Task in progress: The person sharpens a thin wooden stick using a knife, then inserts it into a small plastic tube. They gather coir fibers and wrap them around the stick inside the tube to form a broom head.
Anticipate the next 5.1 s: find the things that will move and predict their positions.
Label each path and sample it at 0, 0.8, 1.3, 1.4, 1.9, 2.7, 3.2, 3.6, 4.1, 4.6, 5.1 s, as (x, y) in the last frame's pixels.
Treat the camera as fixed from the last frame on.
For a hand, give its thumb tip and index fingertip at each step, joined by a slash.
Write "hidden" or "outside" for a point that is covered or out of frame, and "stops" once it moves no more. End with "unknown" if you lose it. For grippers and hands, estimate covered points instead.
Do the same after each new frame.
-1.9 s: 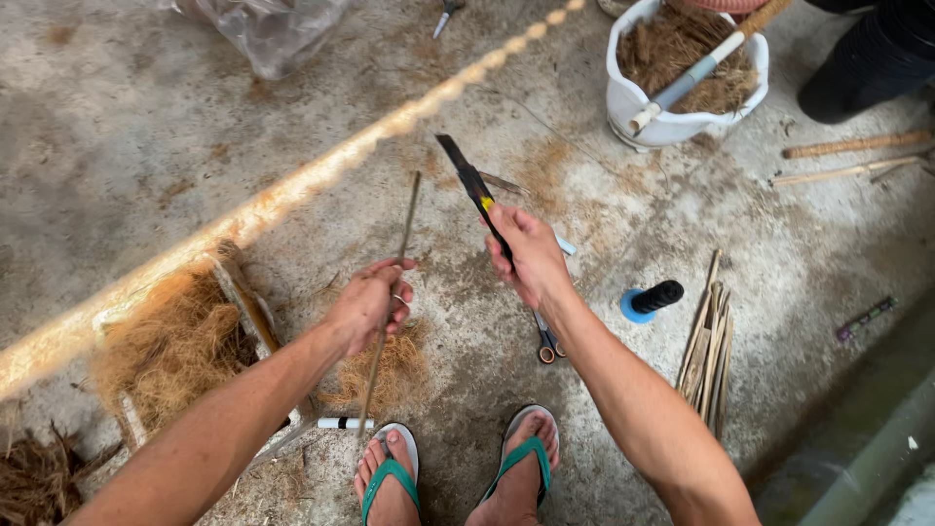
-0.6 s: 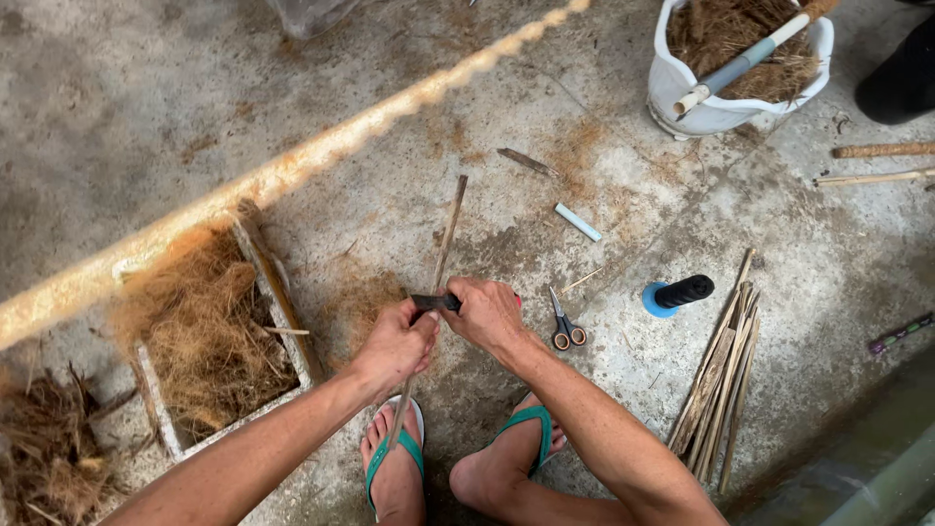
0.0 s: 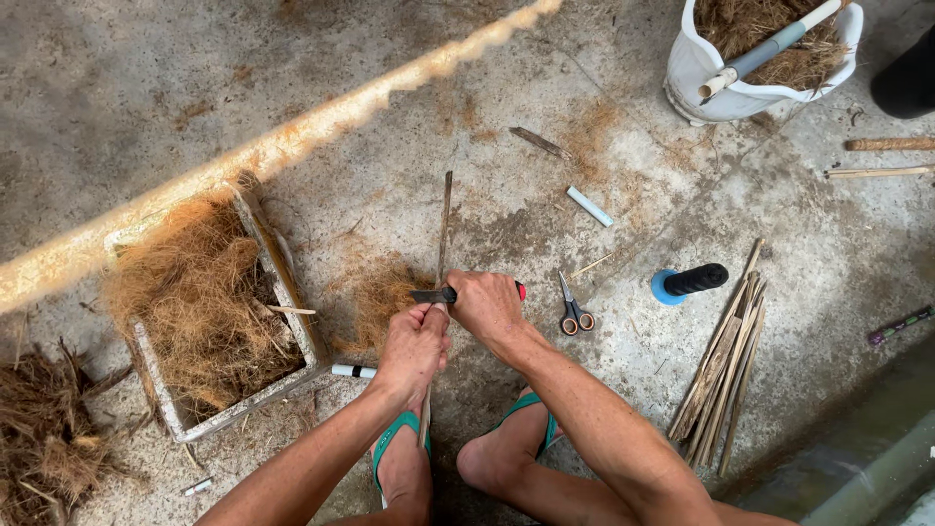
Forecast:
thin wooden stick: (438, 307) (434, 326) (435, 345) (440, 343) (447, 358) (419, 293) (422, 293) (433, 308) (433, 324) (443, 356) (444, 361)
black utility knife with yellow slider and red end: (467, 294) (475, 298) (490, 278) (501, 264) (545, 240) (473, 287) (456, 303) (481, 277) (474, 292) (531, 251) (583, 240)
left hand: (444, 305)/(448, 327) (440, 321)/(453, 316) (444, 331)/(456, 328) (445, 335)/(457, 331) (454, 346)/(468, 343) (422, 317)/(433, 304) (423, 331)/(435, 311) (427, 338)/(439, 315) (429, 342)/(438, 309) (440, 359)/(451, 341) (437, 359)/(445, 337)
right hand: (450, 299)/(459, 293) (461, 301)/(466, 303) (486, 273)/(481, 271) (485, 266)/(487, 262) (520, 239)/(527, 232) (454, 288)/(457, 290) (429, 314)/(443, 304) (459, 264)/(466, 273) (464, 283)/(472, 279) (510, 256)/(512, 252) (556, 229)/(567, 230)

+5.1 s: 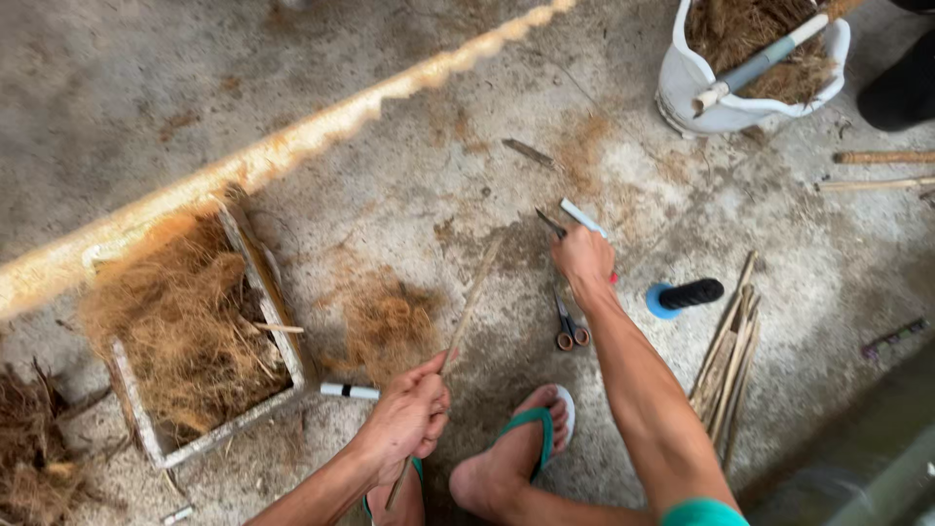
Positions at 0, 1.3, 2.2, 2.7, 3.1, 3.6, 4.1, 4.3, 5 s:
thin wooden stick: (441, 371) (426, 289) (420, 313) (413, 324) (431, 345) (436, 346) (438, 365) (433, 366) (428, 333)
black utility knife with yellow slider and red end: (576, 245) (458, 304) (462, 282) (458, 307) (499, 285) (498, 275) (546, 252) (545, 245) (504, 268)
left hand: (434, 370)/(441, 346) (414, 334)/(423, 338) (421, 342)/(437, 323) (418, 337)/(427, 341) (426, 361)/(439, 346) (431, 366)/(439, 352) (433, 373)/(441, 371) (430, 376)/(438, 380) (424, 361)/(434, 369)
right hand: (549, 234)/(559, 235) (438, 307)/(446, 304) (454, 286)/(455, 283) (443, 288)/(455, 295) (477, 279)/(484, 279) (494, 262)/(495, 261) (508, 250)/(513, 253) (522, 242)/(527, 244) (491, 266)/(495, 271)

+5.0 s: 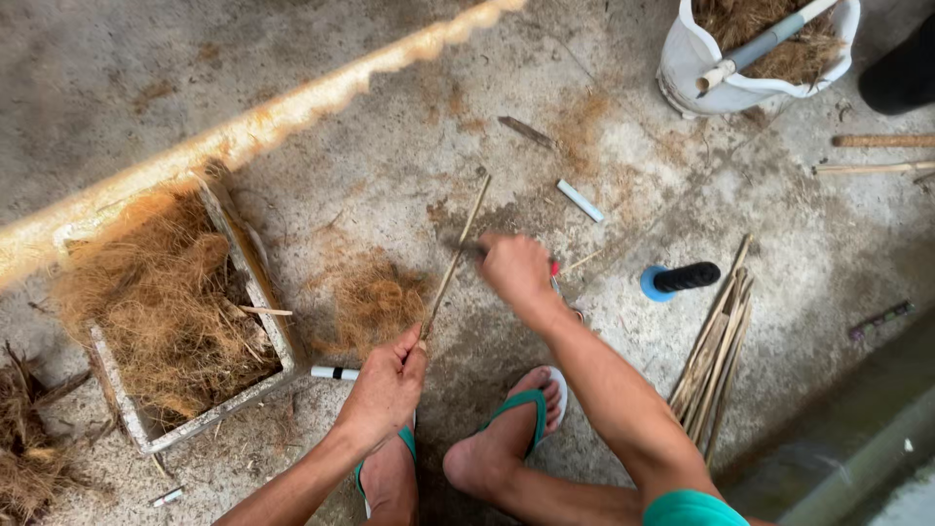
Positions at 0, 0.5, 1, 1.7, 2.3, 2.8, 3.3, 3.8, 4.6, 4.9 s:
thin wooden stick: (427, 326) (434, 363) (434, 354) (433, 358) (438, 333) (433, 342) (442, 352) (447, 330) (435, 326) (430, 333)
black utility knife with yellow slider and red end: (503, 257) (560, 247) (529, 252) (547, 237) (541, 252) (513, 253) (543, 246) (548, 237) (484, 284) (477, 277)
left hand: (423, 354)/(434, 362) (425, 377)/(437, 378) (426, 376)/(434, 346) (423, 378)/(435, 374) (427, 358)/(445, 346) (425, 361)/(449, 355) (430, 369)/(452, 363) (433, 366)/(446, 347) (436, 339)/(453, 333) (436, 335)/(451, 328)
right hand: (490, 255)/(493, 260) (525, 234)/(533, 234) (514, 246)/(517, 246) (523, 241)/(530, 236) (516, 247)/(520, 251) (498, 255)/(496, 256) (523, 239)/(531, 236) (534, 208)/(520, 224) (465, 283)/(467, 285) (466, 272)/(464, 272)

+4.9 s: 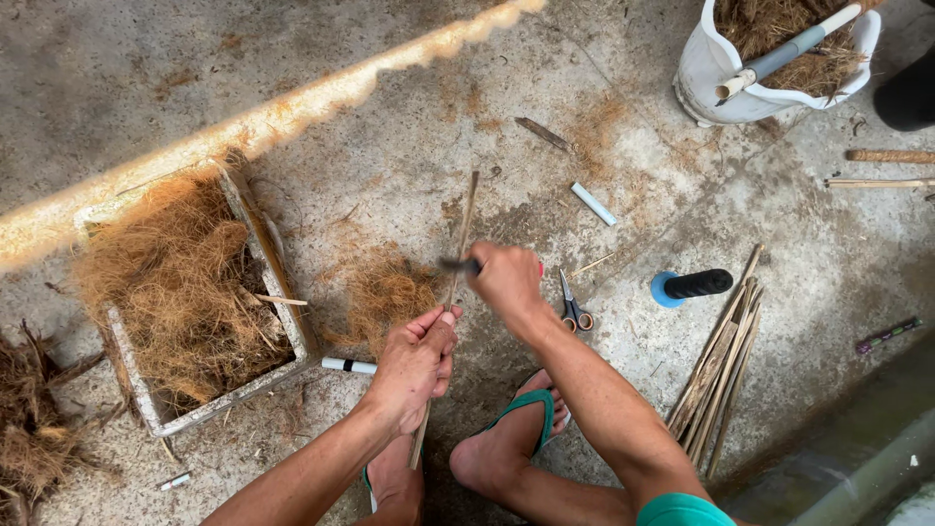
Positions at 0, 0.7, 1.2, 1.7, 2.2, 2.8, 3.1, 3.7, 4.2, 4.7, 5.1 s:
thin wooden stick: (446, 319) (453, 349) (456, 357) (452, 352) (448, 345) (450, 355) (451, 337) (442, 337) (445, 373) (447, 339) (454, 340)
black utility knife with yellow slider and red end: (492, 267) (532, 246) (536, 238) (564, 245) (510, 266) (553, 233) (555, 249) (502, 268) (534, 270) (562, 239) (544, 235)
left hand: (453, 320)/(467, 315) (459, 335)/(472, 335) (465, 348)/(475, 344) (461, 353)/(473, 347) (457, 341)/(468, 334) (458, 349)/(472, 344) (456, 339)/(463, 330) (451, 331)/(459, 343) (461, 349)/(463, 327) (450, 352)/(452, 324) (465, 343)/(462, 320)
right hand: (483, 262)/(480, 262) (506, 235)/(504, 240) (516, 230)/(518, 230) (544, 233)/(556, 240) (498, 259)/(498, 270) (533, 226)/(536, 234) (532, 237)/(535, 242) (484, 258)/(486, 259) (513, 249)/(518, 245) (558, 206)/(542, 220) (532, 205)/(510, 208)

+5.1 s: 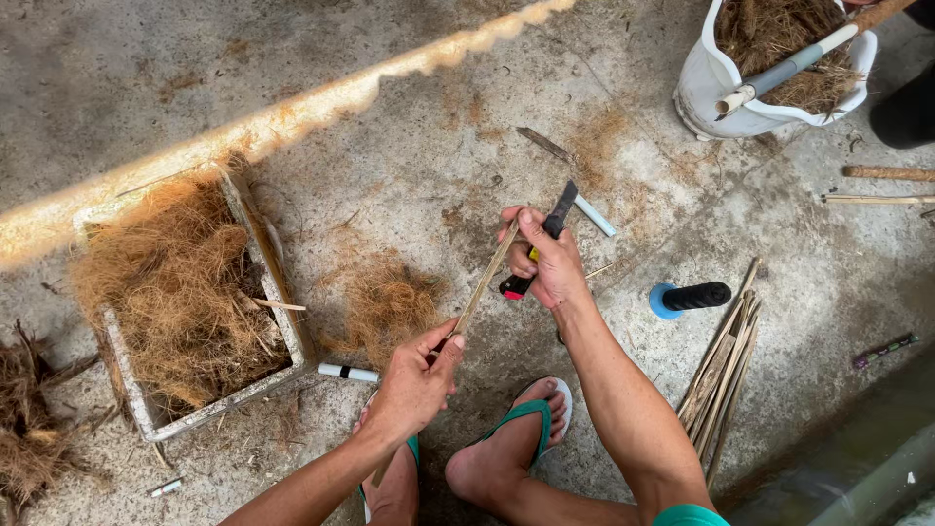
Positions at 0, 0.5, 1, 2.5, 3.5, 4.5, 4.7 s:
thin wooden stick: (450, 343) (443, 346) (442, 365) (443, 358) (430, 360) (437, 350) (435, 348)
black utility knife with yellow slider and red end: (541, 243) (508, 270) (538, 246) (551, 240) (512, 273) (540, 250) (533, 247)
left hand: (460, 347)/(458, 324) (457, 332)/(469, 318) (462, 333)/(475, 327) (464, 346)/(464, 330) (452, 330)/(453, 316) stops
right hand: (529, 212)/(508, 215) (493, 250)/(493, 265) (518, 232)/(517, 236) (522, 234)/(526, 241) (492, 270)/(493, 276) (509, 241)/(511, 254) (520, 219)/(503, 228)

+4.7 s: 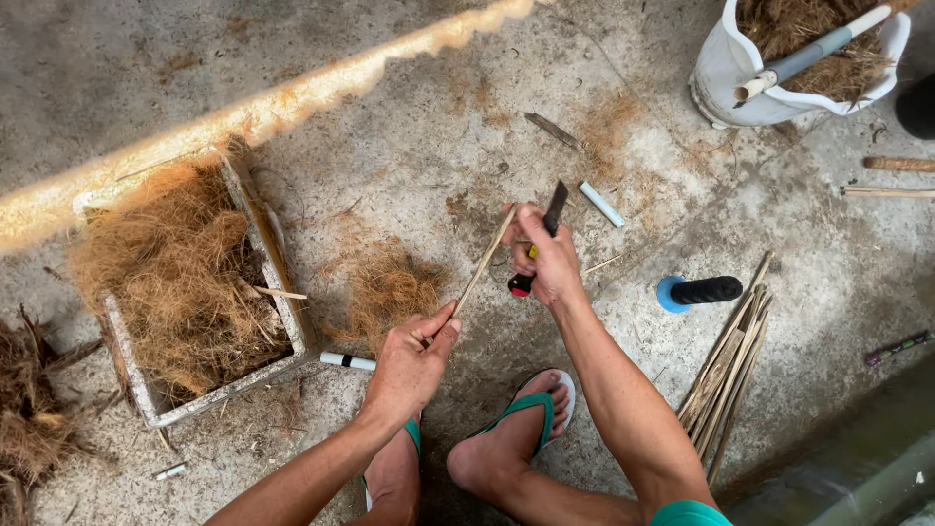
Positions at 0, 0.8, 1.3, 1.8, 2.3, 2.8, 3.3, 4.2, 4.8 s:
thin wooden stick: (438, 343) (393, 375) (392, 379) (253, 259) (248, 261) (314, 297) (380, 385) (377, 400) (376, 401)
black utility knife with yellow slider and red end: (541, 241) (507, 269) (504, 264) (471, 310) (461, 320) (489, 287) (488, 279) stops
left hand: (457, 325)/(455, 309) (454, 290)/(461, 296) (419, 268)/(444, 279) (107, 175)/(125, 166) (95, 188)/(128, 189) (298, 207)/(338, 210) (442, 284)/(454, 293) (443, 290)/(443, 315) (444, 294)/(449, 315)
right hand: (527, 211)/(509, 221) (475, 252)/(461, 259) (460, 251)/(487, 278) (427, 324)/(413, 320) (420, 347)/(409, 337) (440, 285)/(453, 296) (455, 265)/(477, 272) (459, 278)/(463, 274) (468, 271)/(470, 273)

